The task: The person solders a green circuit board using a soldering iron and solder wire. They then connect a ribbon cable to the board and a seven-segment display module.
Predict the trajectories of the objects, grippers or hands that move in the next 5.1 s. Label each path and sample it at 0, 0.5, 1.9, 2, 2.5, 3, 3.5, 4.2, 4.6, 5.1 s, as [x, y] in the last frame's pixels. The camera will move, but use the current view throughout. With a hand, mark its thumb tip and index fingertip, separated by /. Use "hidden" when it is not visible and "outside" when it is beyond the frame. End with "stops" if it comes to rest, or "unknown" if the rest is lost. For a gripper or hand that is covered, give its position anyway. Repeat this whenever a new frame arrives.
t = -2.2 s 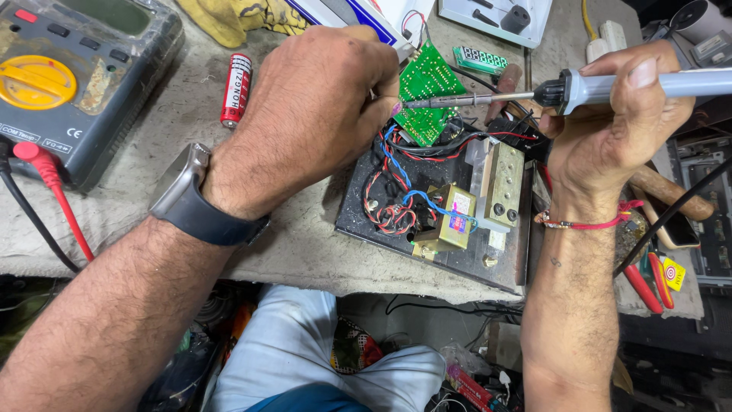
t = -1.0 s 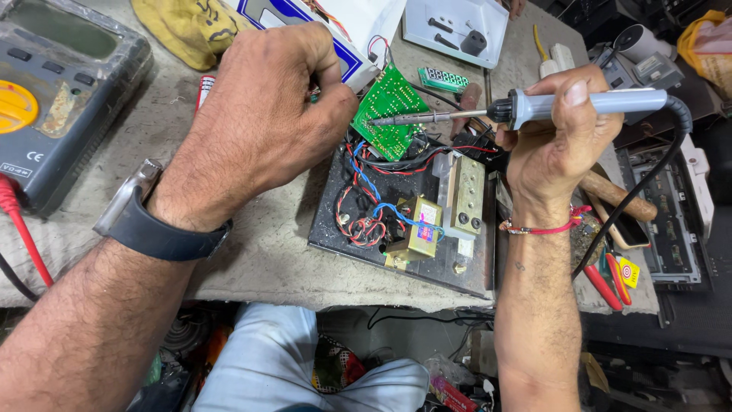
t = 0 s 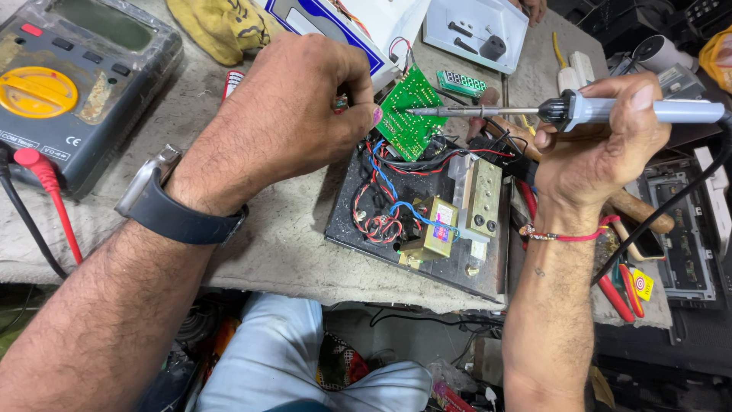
soldering iron with pale blue handle: [566, 111] [546, 113] [538, 118] [537, 120] [538, 118] [538, 119] [537, 119] [537, 122] [540, 126] [541, 119]
right hand: [641, 104]/[589, 121] [618, 98]/[569, 117] [595, 99]/[567, 116] [595, 103]/[567, 119] [599, 98]/[566, 120] [599, 99]/[567, 121] [598, 104]/[568, 122] [597, 105]/[567, 123] [591, 116]/[575, 126] [607, 107]/[572, 123]

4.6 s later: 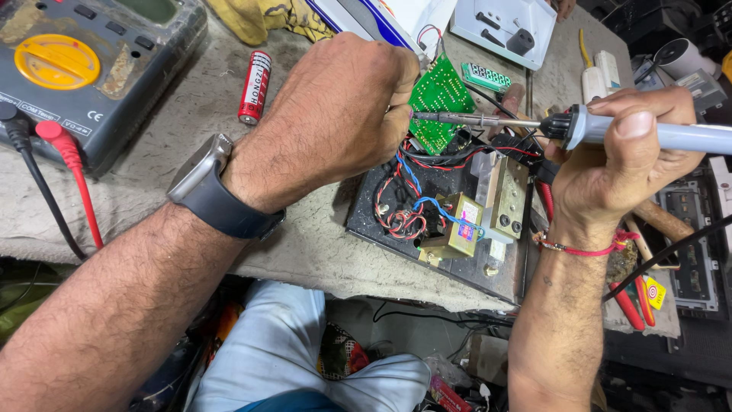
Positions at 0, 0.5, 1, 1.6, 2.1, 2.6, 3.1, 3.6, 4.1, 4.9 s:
soldering iron with pale blue handle: [574, 127] [577, 119] [592, 114] [596, 116] [584, 116] [578, 118] [575, 119] [576, 118] stops
left hand: [397, 100]/[382, 104] [393, 97]/[380, 102] [387, 95]/[368, 101] [397, 99]/[377, 99] [395, 101]/[377, 101] [394, 107]/[376, 106] [398, 104]/[388, 101] [398, 110]/[394, 98] [401, 103]/[387, 99] [402, 106]/[381, 104]
right hand: [633, 119]/[611, 128] [654, 111]/[609, 126] [670, 111]/[619, 124] [678, 106]/[622, 125] [659, 100]/[613, 125] [648, 106]/[611, 127] [644, 105]/[610, 123] [648, 104]/[615, 126] [644, 105]/[611, 127] [658, 102]/[607, 122]

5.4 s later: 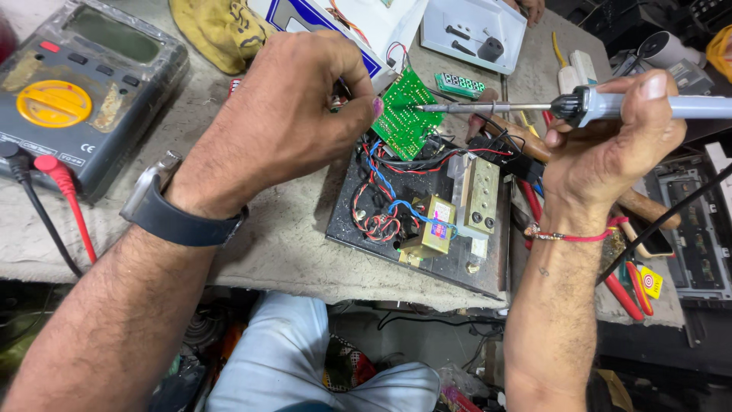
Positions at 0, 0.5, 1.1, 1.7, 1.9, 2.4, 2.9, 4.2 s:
soldering iron with pale blue handle: [582, 106] [571, 100] [568, 105] [548, 105] [538, 106] [531, 109] stops
green circuit board: [407, 112] [387, 119] [387, 119] [395, 114] stops
left hand: [368, 109]/[354, 106] outside outside [354, 124]/[342, 113] [343, 128]/[337, 120] [342, 131]/[339, 133] [349, 132]/[343, 131] [355, 133]/[347, 125]
right hand: [651, 94]/[598, 114] [646, 91]/[592, 110] [647, 98]/[592, 116] [612, 90]/[574, 114] [601, 89]/[566, 114] [587, 89]/[556, 111] [580, 88]/[551, 105] [581, 90]/[559, 111]

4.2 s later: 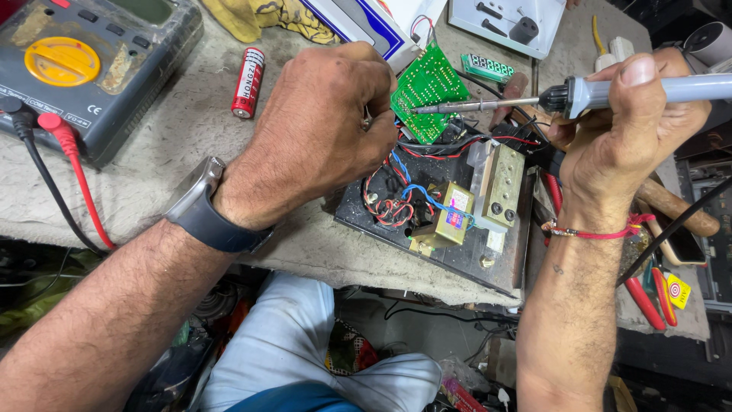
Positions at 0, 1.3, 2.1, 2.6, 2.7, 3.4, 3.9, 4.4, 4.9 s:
soldering iron with pale blue handle: [571, 97] [587, 96] [572, 99] stops
left hand: [385, 116]/[378, 107] [382, 113]/[374, 104] [381, 114]/[369, 111] [380, 117]/[365, 116] [381, 117]/[367, 114] [381, 119]/[364, 119] [381, 118]/[369, 117] [382, 116]/[371, 116] [381, 116]/[365, 120]
right hand: [637, 81]/[606, 103] [658, 78]/[617, 110] [641, 76]/[608, 103] [635, 78]/[610, 108] [637, 76]/[610, 109] [635, 80]/[612, 114] stops

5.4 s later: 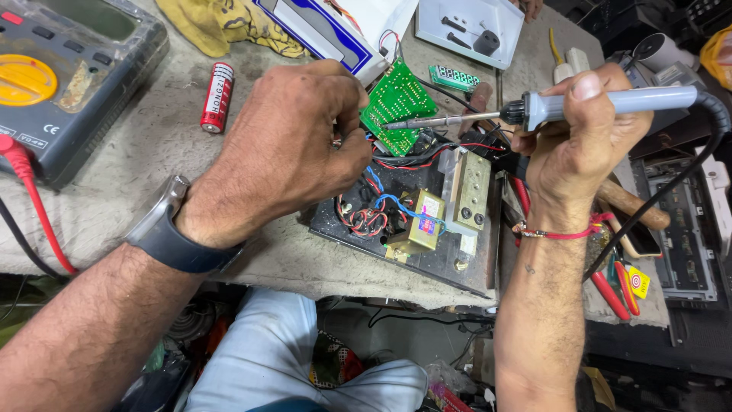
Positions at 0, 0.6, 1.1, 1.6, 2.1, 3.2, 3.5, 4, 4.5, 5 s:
soldering iron with pale blue handle: [532, 111] [565, 108] [556, 108] [540, 106] [533, 105] [530, 107] stops
left hand: [357, 134]/[345, 127] [355, 135]/[343, 124] [356, 132]/[344, 120] [352, 124]/[342, 124] [351, 121]/[336, 125] [349, 124]/[331, 132] [353, 127]/[330, 133] [357, 126]/[339, 133] [352, 126]/[339, 134] [357, 128]/[344, 130]
right hand: [589, 88]/[559, 115] [633, 89]/[586, 113] [623, 92]/[581, 115] [604, 86]/[566, 106] [593, 83]/[567, 114] [590, 80]/[556, 110] [590, 85]/[557, 113] [588, 83]/[559, 115] [588, 82]/[555, 113] [582, 82]/[558, 114]

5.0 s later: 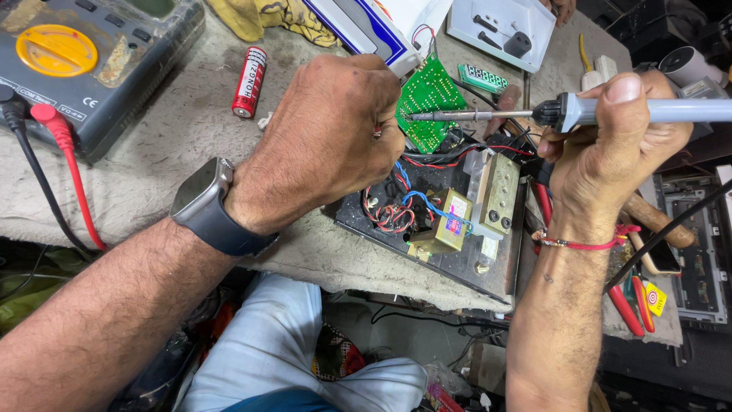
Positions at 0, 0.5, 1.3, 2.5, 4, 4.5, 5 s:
soldering iron with pale blue handle: [564, 112] [564, 114] [561, 118] [617, 112] [570, 110] [568, 113] [599, 103]
right hand: [629, 86]/[597, 119] [623, 95]/[597, 121] [621, 100]/[597, 121] [687, 103]/[637, 124] [635, 95]/[604, 117] [631, 96]/[604, 115] [667, 103]/[622, 114]

